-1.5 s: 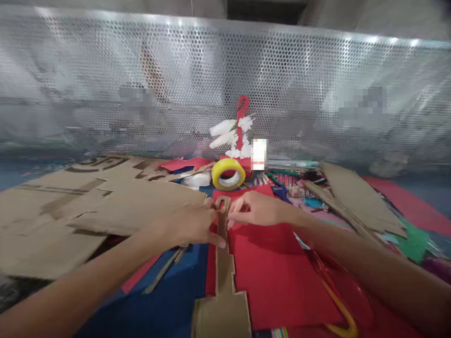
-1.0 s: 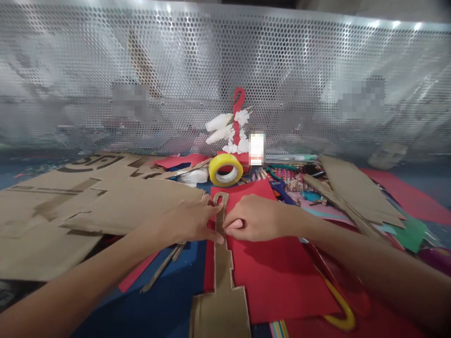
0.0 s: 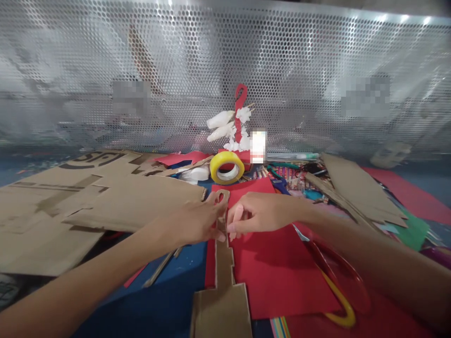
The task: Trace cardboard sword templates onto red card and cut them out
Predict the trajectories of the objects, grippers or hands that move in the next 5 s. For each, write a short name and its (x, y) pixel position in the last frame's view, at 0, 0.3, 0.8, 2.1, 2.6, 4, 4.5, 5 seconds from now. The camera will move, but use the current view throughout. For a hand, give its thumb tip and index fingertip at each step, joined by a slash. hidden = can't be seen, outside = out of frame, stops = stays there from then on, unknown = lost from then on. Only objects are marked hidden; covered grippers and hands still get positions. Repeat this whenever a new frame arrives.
pink marker pen: (236, 217) (234, 224) (233, 224) (236, 223) (249, 227) (250, 236) (252, 245) (252, 247)
left hand: (222, 236)/(228, 212) (218, 232)/(221, 232) (217, 233)/(214, 240) (228, 260)/(217, 244) (226, 258)/(218, 244) (228, 260)/(221, 245) stops
right hand: (234, 232)/(234, 245) (229, 239)/(233, 249) (229, 240)/(234, 249) (233, 244)/(230, 251) (241, 239)/(241, 248) (244, 250)/(241, 259) (243, 259)/(240, 266) (245, 264)/(241, 270)

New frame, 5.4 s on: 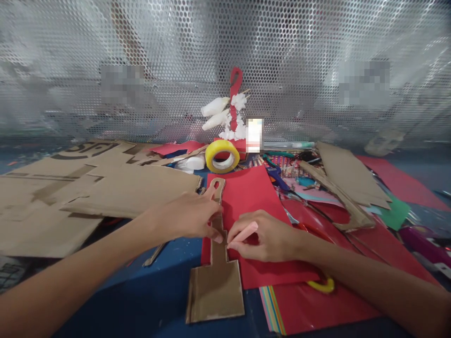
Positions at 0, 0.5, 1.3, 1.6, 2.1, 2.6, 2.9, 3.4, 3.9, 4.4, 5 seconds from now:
cardboard sword template: (218, 253) (218, 253) (218, 253) (218, 253) (218, 253) (212, 250) (179, 248) (179, 244) (189, 243) (194, 241) (194, 242)
red card sheet with outline: (253, 204) (253, 204) (253, 204) (253, 204) (253, 204) (253, 204) (253, 204) (249, 233) (251, 231) (253, 226) (269, 195)
pink marker pen: (244, 234) (244, 234) (239, 241) (237, 239) (242, 226) (246, 209) (246, 210) (267, 185) (269, 181) (273, 176) (331, 138)
left hand: (220, 240)/(216, 232) (216, 236)/(214, 238) (220, 258)/(213, 246) (221, 262)/(215, 251) (222, 263)/(218, 254) (195, 229)/(211, 230) (190, 218)/(199, 229) (203, 203)/(211, 198) (207, 198)/(211, 194) (207, 196)/(208, 197) (226, 189)/(229, 186)
right hand: (235, 247)/(232, 250) (236, 246)/(233, 250) (232, 257)/(227, 261) (232, 255)/(231, 260) (234, 239)/(237, 249) (236, 213)/(238, 228) (234, 213)/(239, 229) (260, 191)/(256, 186) (261, 191)/(256, 182) (268, 182)/(260, 177) (297, 149)/(310, 141)

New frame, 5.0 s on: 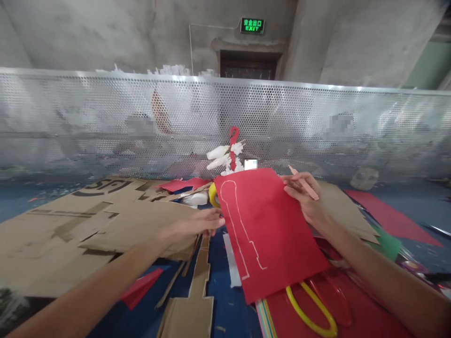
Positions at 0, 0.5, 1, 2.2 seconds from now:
red card sheet with outline: (266, 230) (209, 164) (181, 170) (227, 177)
pink marker pen: (304, 184) (298, 173) (219, 242) (219, 242)
left hand: (230, 224)/(232, 222) (210, 198)/(204, 199) (206, 195)/(204, 201) (214, 197)/(212, 195)
right hand: (286, 189)/(294, 183) (280, 177)/(283, 167) (239, 227)/(225, 222) (257, 203)/(257, 184)

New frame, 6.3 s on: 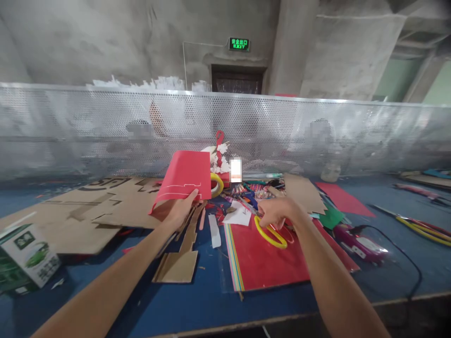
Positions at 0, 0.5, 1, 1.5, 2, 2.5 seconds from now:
red card sheet with outline: (186, 178) (176, 178) (165, 174) (159, 178) (176, 184) (178, 179)
scissors with yellow and red handles: hidden (233, 195) (220, 211) (219, 213) (218, 212) (219, 209)
left hand: (199, 191)/(198, 200) (198, 185)/(197, 190) (187, 179)/(191, 184) (184, 177)/(188, 181) (196, 181)/(195, 191) (196, 181)/(198, 188)

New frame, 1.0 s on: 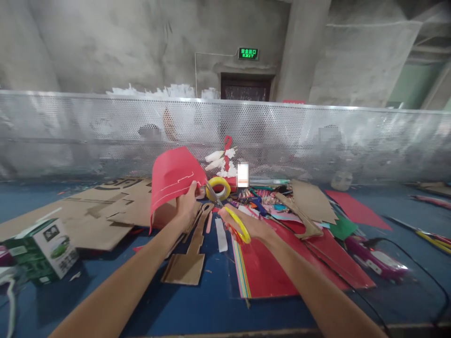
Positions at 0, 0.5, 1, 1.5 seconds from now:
red card sheet with outline: (176, 177) (171, 180) (186, 186) (188, 182)
left hand: (196, 182)/(199, 187) (194, 180)/(197, 184) (205, 184)/(204, 194) (205, 184)/(207, 191)

